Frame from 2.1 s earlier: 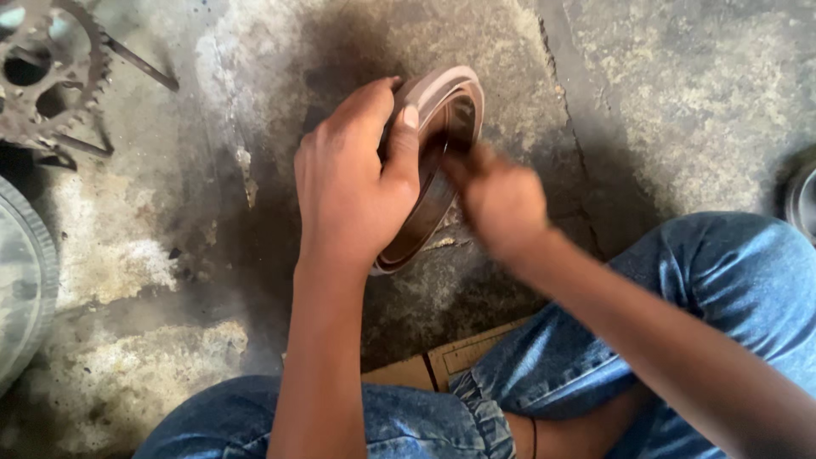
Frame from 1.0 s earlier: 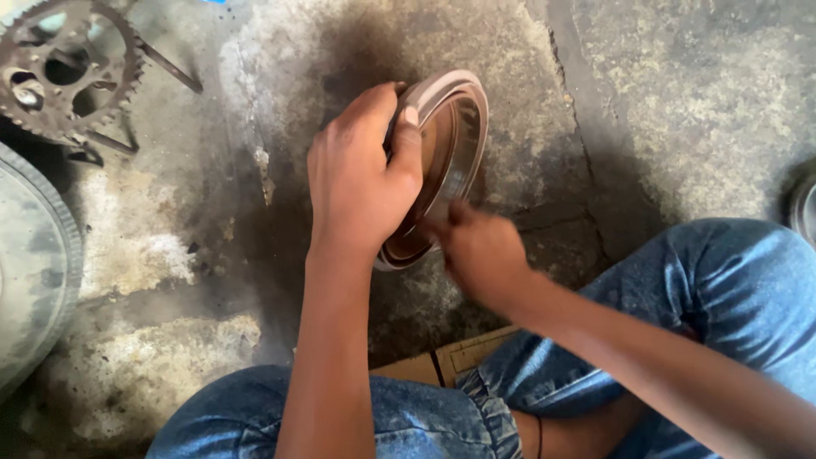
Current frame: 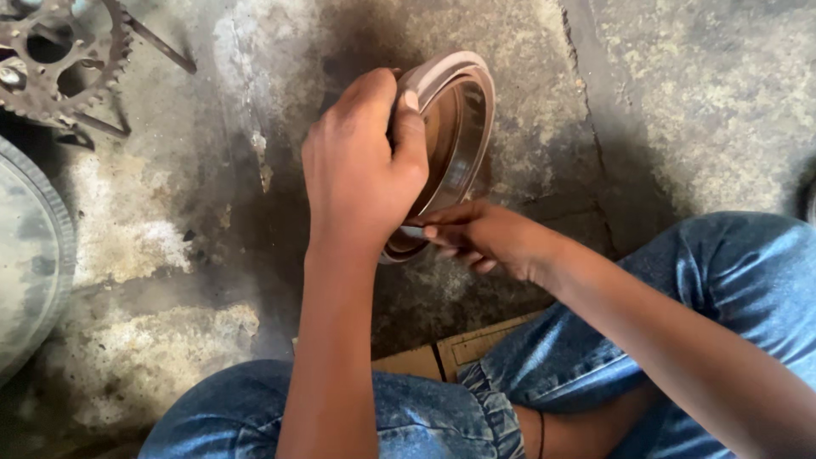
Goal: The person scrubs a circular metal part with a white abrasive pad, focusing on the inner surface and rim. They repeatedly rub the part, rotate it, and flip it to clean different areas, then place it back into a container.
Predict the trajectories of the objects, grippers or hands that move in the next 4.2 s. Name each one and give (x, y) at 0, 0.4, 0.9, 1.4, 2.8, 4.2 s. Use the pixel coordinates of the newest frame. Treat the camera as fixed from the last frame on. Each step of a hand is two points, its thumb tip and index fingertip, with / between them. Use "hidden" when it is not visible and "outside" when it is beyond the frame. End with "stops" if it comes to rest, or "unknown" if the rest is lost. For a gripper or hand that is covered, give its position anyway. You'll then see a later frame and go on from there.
rusty round metal brake drum: (430, 156) (426, 156) (432, 155) (439, 154) (437, 156) (444, 144)
left hand: (403, 102)/(393, 109) (410, 101)/(397, 103) (420, 103)/(406, 109) (434, 107)/(416, 113) (427, 97)/(409, 101) (427, 100)/(410, 100)
right hand: (428, 231)/(411, 231) (472, 195)/(438, 170) (500, 166)/(466, 140) (465, 214)/(453, 207) (440, 256)/(428, 256) (501, 161)/(468, 133)

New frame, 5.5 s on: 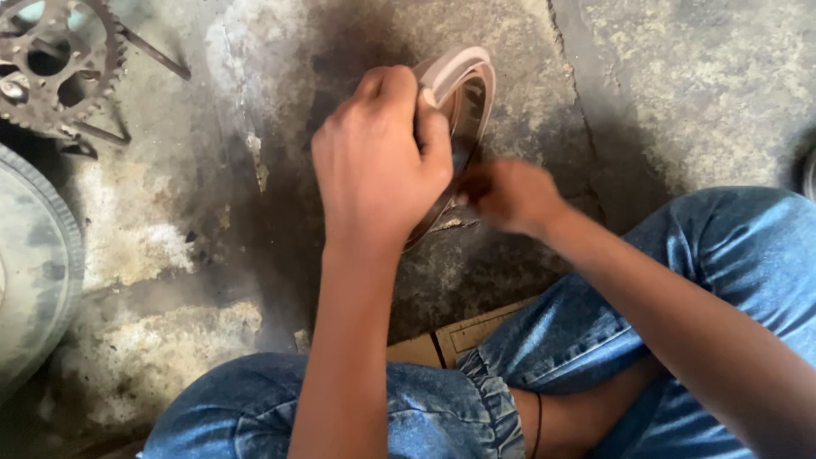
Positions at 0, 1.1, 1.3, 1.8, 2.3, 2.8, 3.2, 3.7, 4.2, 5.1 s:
rusty round metal brake drum: (437, 147) (437, 138) (436, 132) (417, 145) (428, 142) (386, 129) (407, 141) (419, 119) (429, 102) (420, 103)
flat grey metal scraper with abrasive tip: hidden (484, 106) (502, 114) (547, 133) (508, 110) (458, 80) (472, 94) (477, 75) (505, 60) hidden
left hand: (419, 101)/(404, 104) (427, 103)/(413, 100) (427, 90)/(411, 93) (412, 95)/(376, 112) (427, 113)/(382, 113) (308, 76)/(287, 120) (361, 110)/(334, 135) (415, 148)/(383, 175) (463, 134)/(393, 57) (434, 119)/(393, 62)
right hand: (463, 197)/(448, 191) (492, 133)/(461, 108) (460, 212)/(452, 206) (555, 166)/(535, 119) (468, 148)/(456, 122) (451, 112)/(467, 79) (494, 101)/(486, 74) (500, 85)/(476, 58) (485, 80)/(494, 20) (449, 162)/(448, 155)

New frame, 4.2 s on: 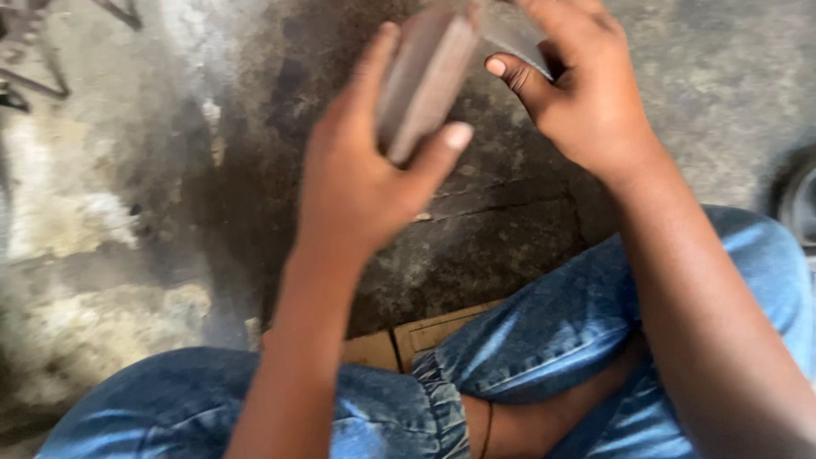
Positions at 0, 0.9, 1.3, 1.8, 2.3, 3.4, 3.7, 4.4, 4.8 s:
left hand: (463, 131)/(387, 29) (430, 111)/(387, 34) (428, 110)/(384, 33) (429, 105)/(385, 29) (430, 108)/(390, 21) (433, 108)/(393, 28) (434, 108)/(391, 19) (426, 111)/(393, 20) (410, 120)/(399, 28)
right hand: (495, 67)/outside (445, 154)/(445, 146) (414, 211)/(409, 201) (449, 139)/(449, 124) (465, 132)/(459, 122) (439, 177)/(437, 156) (456, 164)/(464, 148) (412, 178)/(409, 157) (456, 142)/(454, 120)

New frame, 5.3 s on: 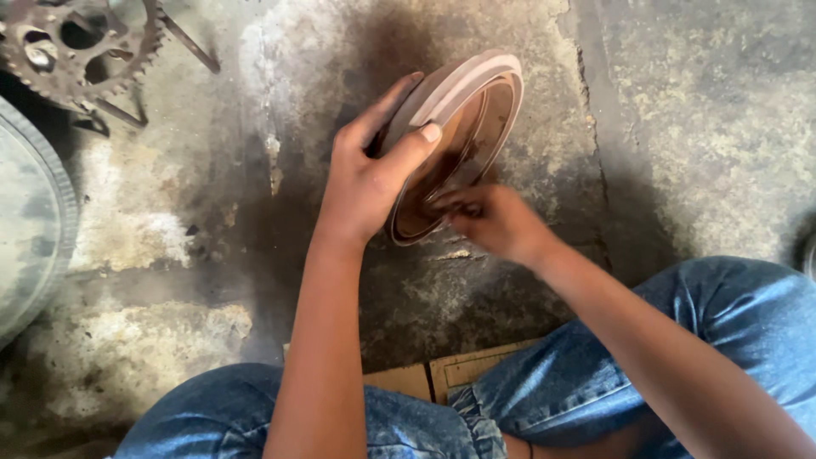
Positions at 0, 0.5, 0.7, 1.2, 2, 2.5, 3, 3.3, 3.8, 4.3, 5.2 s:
rusty round metal brake drum: (449, 143) (431, 145) (433, 145) (440, 147) (448, 144) (447, 159) (444, 173) (437, 174) (405, 168) (446, 161) (447, 157)
flat grey metal scraper with abrasive tip: hidden (436, 225) (476, 152) hidden hidden (514, 171) (517, 117) (490, 112) hidden hidden hidden
left hand: (428, 133)/(418, 78) (402, 125)/(393, 78) (405, 126)/(395, 79) (423, 135)/(411, 79) (440, 141)/(424, 83) (442, 142)/(393, 70) (403, 106)/(405, 69) (481, 166)/(414, 84) (397, 110)/(371, 75) (494, 142)/(443, 86) (491, 152)/(445, 91)
right hand: (450, 224)/(434, 206) (431, 239)/(417, 225) (483, 168)/(476, 146) (467, 194)/(455, 177) (608, 101)/(595, 109) (533, 115)/(487, 132) (491, 158)/(518, 117) (478, 139)/(483, 91) (478, 213)/(473, 207) (441, 228)/(434, 217) (473, 184)/(473, 172)

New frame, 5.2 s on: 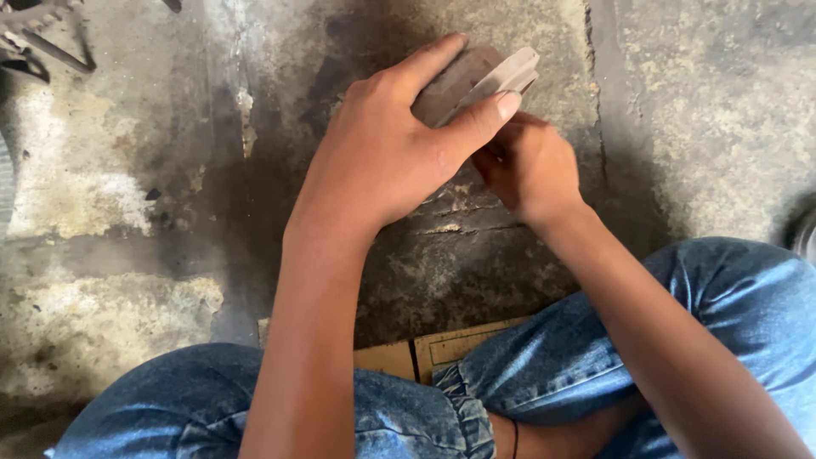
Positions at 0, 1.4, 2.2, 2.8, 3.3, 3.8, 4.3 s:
rusty round metal brake drum: (456, 117) (438, 128) (440, 126) (458, 126) (464, 114) (423, 129) (422, 132)
flat grey metal scraper with abrasive tip: hidden hidden hidden hidden hidden (617, 81) (518, 155)
left hand: (513, 112)/(457, 37) (488, 86)/(441, 21) (493, 85)/(440, 24) (500, 85)/(447, 24) (509, 86)/(457, 29) (435, 72)/(399, 24) (406, 86)/(399, 31)
right hand: (478, 152)/(479, 137) (465, 162)/(446, 145) (470, 164)/(457, 150) (458, 179)/(445, 170) (422, 208)/(410, 210) (574, 72)/(578, 51) (487, 141)/(481, 132)

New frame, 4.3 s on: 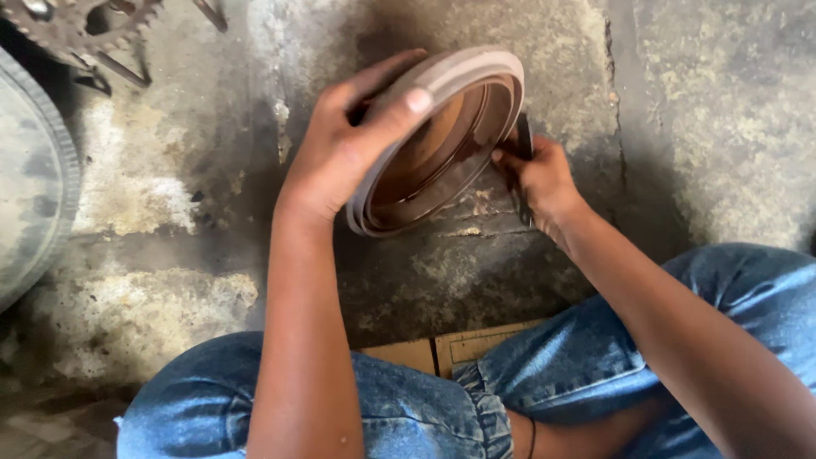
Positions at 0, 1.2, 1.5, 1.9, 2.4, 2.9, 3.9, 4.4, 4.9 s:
rusty round metal brake drum: (435, 140) (430, 138) (449, 136) (456, 138) (452, 135) (461, 136) (475, 128) stops
flat grey metal scraper with abrasive tip: (525, 163) hidden hidden hidden hidden (448, 224) (483, 188) hidden hidden
left hand: (421, 98)/(415, 51) (431, 77)/(403, 37) (474, 86)/(432, 48) (487, 87)/(438, 48) (472, 75)/(439, 41) (490, 90)/(452, 49) (519, 109)/(471, 52) (505, 100)/(465, 46) (503, 108)/(466, 58)
right hand: (496, 150)/(491, 142) (552, 151)/(544, 123) (451, 243)/(422, 220) (488, 183)/(464, 167) (466, 198)/(446, 191) (430, 230)/(416, 218) (469, 190)/(467, 181) (447, 215)/(441, 205) (444, 203)/(438, 197)

